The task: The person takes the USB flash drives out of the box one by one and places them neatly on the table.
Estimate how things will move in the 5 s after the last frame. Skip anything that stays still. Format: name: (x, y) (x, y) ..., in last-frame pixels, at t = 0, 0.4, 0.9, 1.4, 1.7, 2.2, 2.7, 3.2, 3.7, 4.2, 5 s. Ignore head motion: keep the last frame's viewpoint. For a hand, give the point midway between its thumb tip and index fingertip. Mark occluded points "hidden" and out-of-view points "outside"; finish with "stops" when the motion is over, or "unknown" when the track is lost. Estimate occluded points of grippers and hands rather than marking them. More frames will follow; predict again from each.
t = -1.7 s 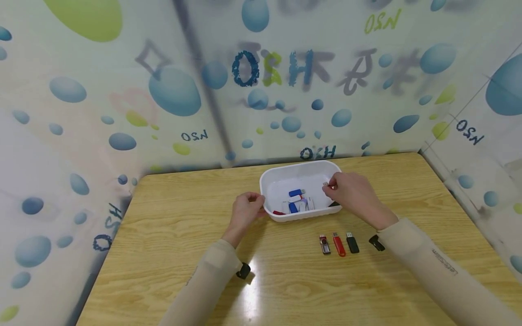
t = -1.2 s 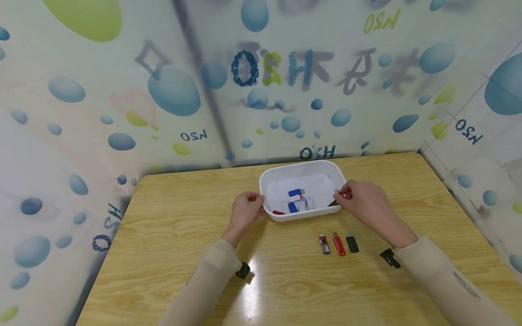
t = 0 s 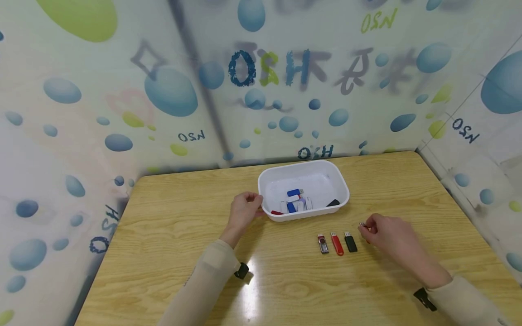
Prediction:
red USB flash drive: (367, 228) (365, 236) (364, 236) (364, 236) (364, 236) (364, 241) stops
right hand: (360, 231) (360, 238) (358, 238) (358, 238) (359, 239) (360, 225) (350, 206) (329, 197) (322, 203) stops

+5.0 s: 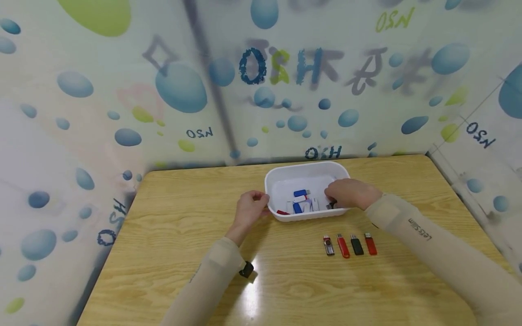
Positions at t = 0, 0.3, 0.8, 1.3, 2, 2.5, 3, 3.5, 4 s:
black USB flash drive: (331, 205) (331, 204) (330, 196) (341, 196) (364, 209) (380, 216) (386, 231) (385, 239) (385, 241)
right hand: (330, 205) (329, 206) (326, 200) (337, 199) (359, 211) (373, 221) (380, 235) (381, 242) (381, 246)

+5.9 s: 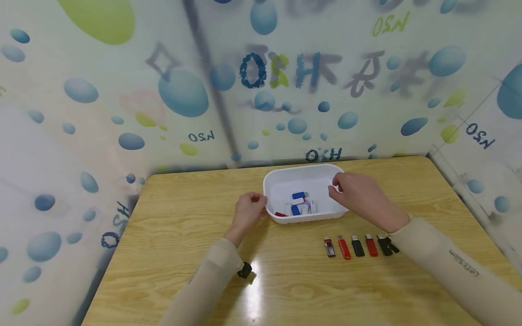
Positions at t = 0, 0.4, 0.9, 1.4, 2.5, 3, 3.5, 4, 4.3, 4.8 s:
white and red USB flash drive: (299, 201) (299, 201) hidden hidden (305, 196) (323, 200) (357, 212) (386, 224) (398, 231) (402, 239)
right hand: (329, 191) (306, 190) (290, 199) (289, 203) (300, 198) (317, 202) (348, 216) (379, 228) (390, 235) (396, 240)

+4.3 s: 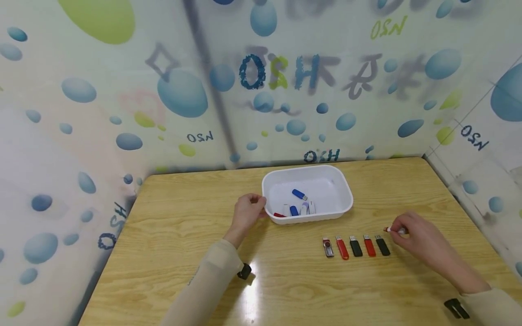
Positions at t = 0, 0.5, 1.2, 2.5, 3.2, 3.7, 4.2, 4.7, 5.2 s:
white and red USB flash drive: (396, 231) (400, 239) (398, 242) stops
right hand: (388, 235) (393, 240) (393, 242) (384, 212) (318, 195) (308, 206) (305, 210) stops

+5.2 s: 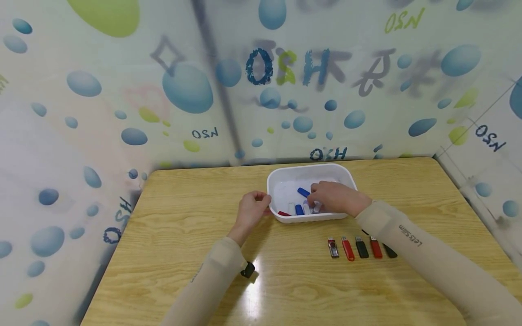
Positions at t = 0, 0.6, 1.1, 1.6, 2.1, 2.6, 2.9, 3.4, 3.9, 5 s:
white and silver USB flash drive: (317, 207) (322, 200) (326, 197) (343, 200) (364, 202) (390, 211) (401, 219) (419, 230) (417, 240) (418, 244)
right hand: (310, 209) (320, 201) (324, 201) (339, 203) (359, 207) (384, 216) (396, 225) (414, 234) (414, 242) (416, 247)

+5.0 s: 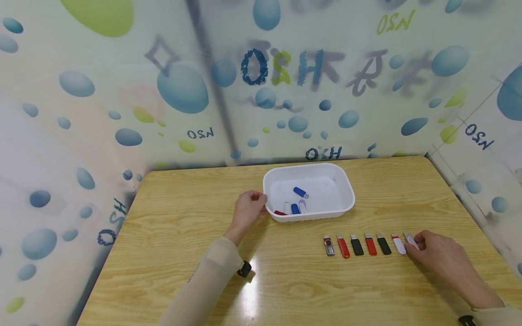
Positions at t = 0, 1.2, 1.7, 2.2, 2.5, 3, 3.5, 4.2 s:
white USB flash drive: (303, 207) (303, 207) (303, 207) (304, 208) (304, 207) (304, 209) (304, 207) (314, 200)
right hand: (409, 244) (316, 194) (301, 204) (297, 209) (299, 208) (298, 211) (300, 206) (310, 201)

